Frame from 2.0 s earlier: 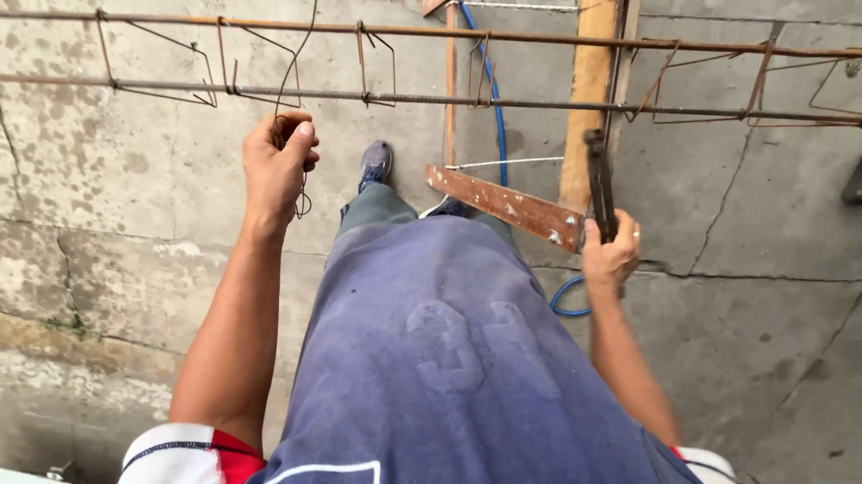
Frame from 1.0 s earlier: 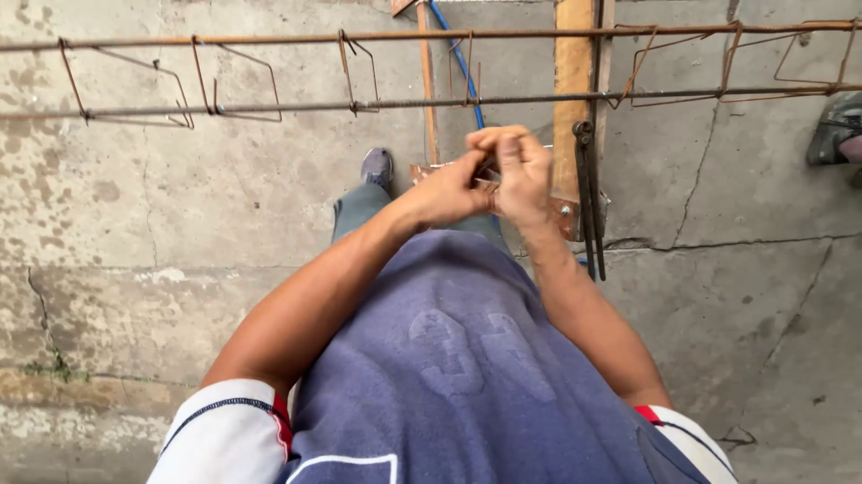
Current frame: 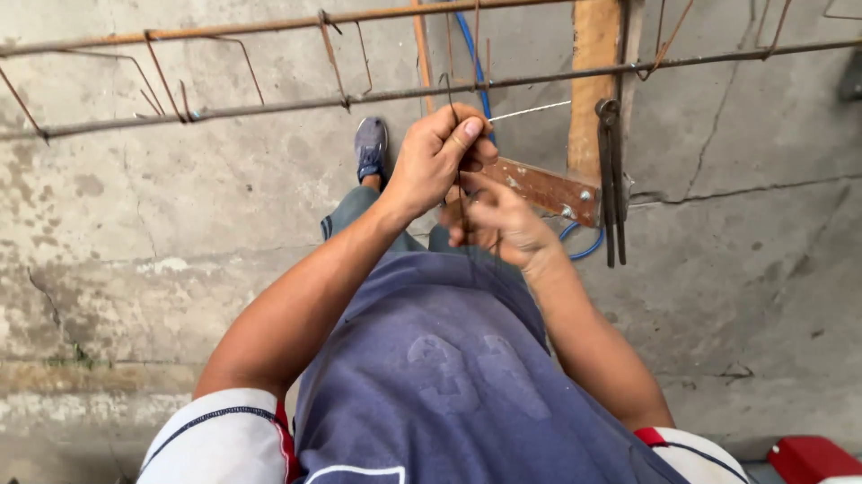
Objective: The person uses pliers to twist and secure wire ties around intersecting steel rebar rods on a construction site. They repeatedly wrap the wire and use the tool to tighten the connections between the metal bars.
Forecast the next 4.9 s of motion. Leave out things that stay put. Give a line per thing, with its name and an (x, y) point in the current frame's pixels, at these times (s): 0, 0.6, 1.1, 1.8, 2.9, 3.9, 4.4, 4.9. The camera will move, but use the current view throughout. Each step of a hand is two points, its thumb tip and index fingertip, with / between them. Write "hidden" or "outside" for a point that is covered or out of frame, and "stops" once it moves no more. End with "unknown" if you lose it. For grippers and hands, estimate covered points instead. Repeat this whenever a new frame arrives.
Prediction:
thin black tie wire: (459, 181) (515, 126) (488, 121) (495, 118) (494, 174) (482, 109) (480, 112) (478, 117)
left hand: (478, 122)/(490, 133) (458, 95)/(457, 70) (458, 99)/(457, 80) (477, 94)/(495, 62) (475, 101)/(490, 75) (475, 95)/(489, 74) (468, 97)/(489, 59) (479, 97)/(493, 86)
right hand: (469, 204)/(454, 185) (508, 113)/(506, 104) (474, 98)/(477, 102) (483, 99)/(488, 104) (501, 166)/(501, 153) (483, 90)/(479, 100) (486, 95)/(480, 99) (490, 95)/(481, 105)

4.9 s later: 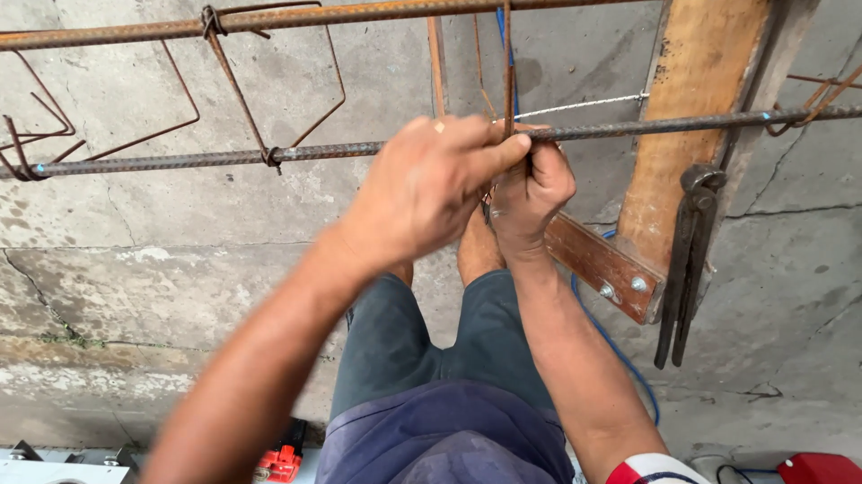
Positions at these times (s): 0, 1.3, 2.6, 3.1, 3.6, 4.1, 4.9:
thin black tie wire: (496, 181) (512, 154) (525, 159) (523, 169) (518, 168) (524, 164) (535, 193)
left hand: (497, 170)/(523, 148) (487, 159)/(492, 91) (482, 206)/(494, 201) (496, 163)/(504, 118) (499, 172)/(485, 140) (528, 140)/(549, 87) (511, 155)/(505, 128)
right hand: (519, 139)/(504, 148) (513, 144)/(508, 142) (512, 139)/(506, 139) (505, 138)/(504, 148) (510, 143)/(503, 135) (516, 146)/(508, 152) (514, 195)/(492, 194)

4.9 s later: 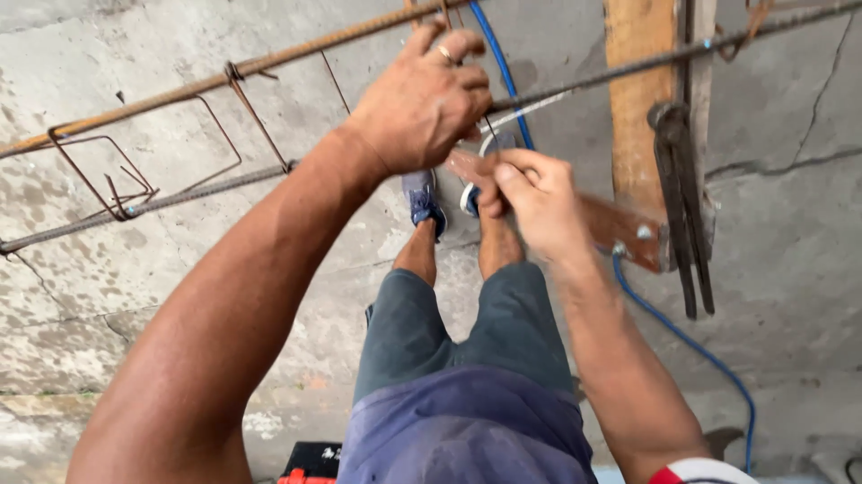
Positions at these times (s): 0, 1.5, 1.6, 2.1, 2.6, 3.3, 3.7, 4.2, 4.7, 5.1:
long dark steel pliers: (681, 204) (681, 204) (666, 212) (532, 284) (479, 232) (477, 210) (475, 206) (482, 210) (486, 220) (503, 250)
thin black tie wire: (496, 151) (464, 197) (464, 197) (464, 197) (464, 197) (464, 197) (471, 201) (486, 200) (474, 204) (503, 192)
left hand: (482, 130)/(473, 108) (458, 135)/(466, 119) (458, 136)/(466, 118) (457, 134)/(459, 118) (474, 129)/(472, 115) (471, 129)/(466, 118) (472, 128)/(469, 119) (473, 135)/(462, 117) (473, 135)/(458, 116) (481, 134)/(466, 121)
right hand: (495, 166)/(476, 169) (630, 283)/(708, 239) (654, 293)/(695, 256) (509, 342)/(491, 341) (485, 303)/(469, 265) (481, 278)/(470, 238) (476, 273)/(469, 247) (477, 267)/(480, 248) (477, 306)/(491, 294) (529, 355)/(487, 301)

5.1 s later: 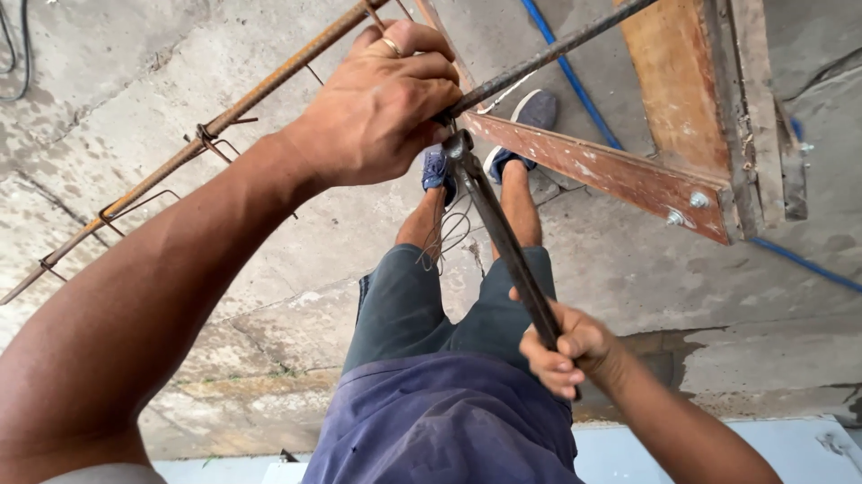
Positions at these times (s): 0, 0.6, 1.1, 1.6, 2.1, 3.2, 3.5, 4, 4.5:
long dark steel pliers: (509, 251) (497, 208) (504, 208) (509, 211) (503, 229) (506, 240) (519, 193) (516, 248) (553, 257)
thin black tie wire: (446, 226) (547, 174) (536, 185) (527, 192) (507, 244) (463, 286) (492, 231) (412, 277) (366, 282)
left hand: (456, 131)/(435, 121) (447, 128)/(435, 113) (447, 191)/(408, 145) (522, 124)/(507, 147) (508, 144)/(501, 167) (502, 112)/(479, 173) (519, 120)/(509, 133) (512, 129)/(505, 171) (527, 268)/(540, 220)
right hand: (567, 353)/(514, 297) (535, 285)/(549, 276) (531, 279)/(546, 271) (525, 273)/(538, 271) (551, 355)/(504, 319) (515, 326)/(524, 327) (533, 253)/(560, 251) (557, 324)/(542, 350) (571, 334)/(577, 325)

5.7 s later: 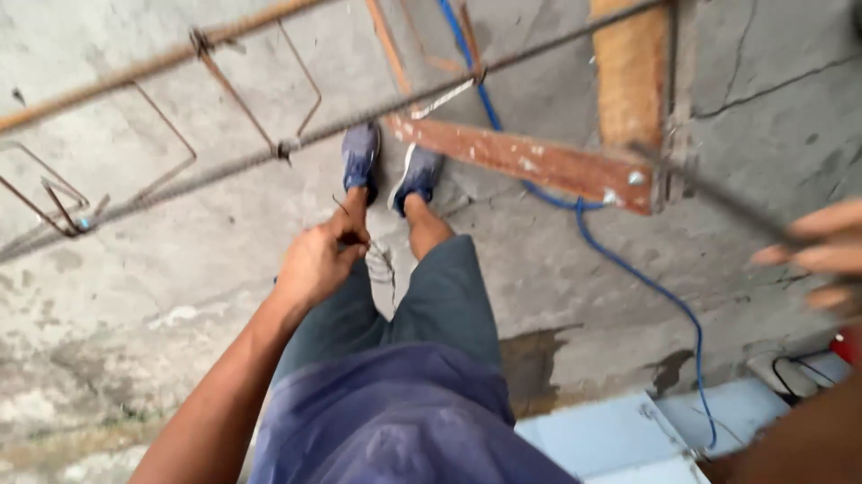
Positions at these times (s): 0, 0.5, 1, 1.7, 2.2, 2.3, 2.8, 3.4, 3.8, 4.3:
long dark steel pliers: (734, 208) (653, 137) (606, 96) stops
thin black tie wire: (369, 249) (404, 265) (393, 325) (187, 404) (206, 360) (188, 364) (221, 328) (271, 274) (153, 230) (152, 232)
rusty rebar cage with stirrups: (438, 27) (438, 27) (438, 27) (438, 27) (438, 27) (438, 27) (438, 27) (395, 47) outside (509, 1)
left hand: (362, 254)/(365, 243) (398, 255)/(395, 240) (432, 330)/(430, 322) (201, 385)/(201, 371) (211, 342)/(222, 334) (182, 356)/(209, 331) (191, 340)/(215, 347) outside/(11, 125) (25, 123)/(42, 100) (40, 132)/(70, 117)

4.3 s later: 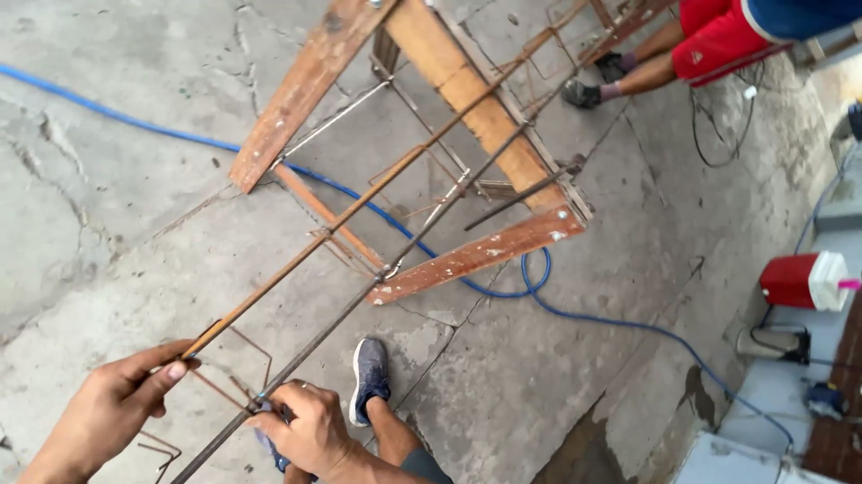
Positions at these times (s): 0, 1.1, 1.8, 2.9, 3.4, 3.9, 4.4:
thin black tie wire: (280, 414) (274, 393) (293, 377) (268, 400) (265, 425) (276, 419) (283, 421)
rusty rebar cage with stirrups: (438, 175) (444, 174) (401, 218) (428, 174) (386, 229) (427, 211) (370, 290)
left hand: (182, 369)/(194, 353) (187, 373)/(194, 349) (204, 351)/(215, 329) (188, 365)/(195, 339) (196, 364)/(196, 382) (214, 354)/(224, 355) (221, 346)/(227, 356)
right hand: (251, 417)/(275, 408) (255, 410)/(264, 382) (265, 399)/(283, 357) (248, 405)/(256, 384) (259, 413)/(274, 417) (277, 402)/(290, 397) (289, 397)/(300, 394)

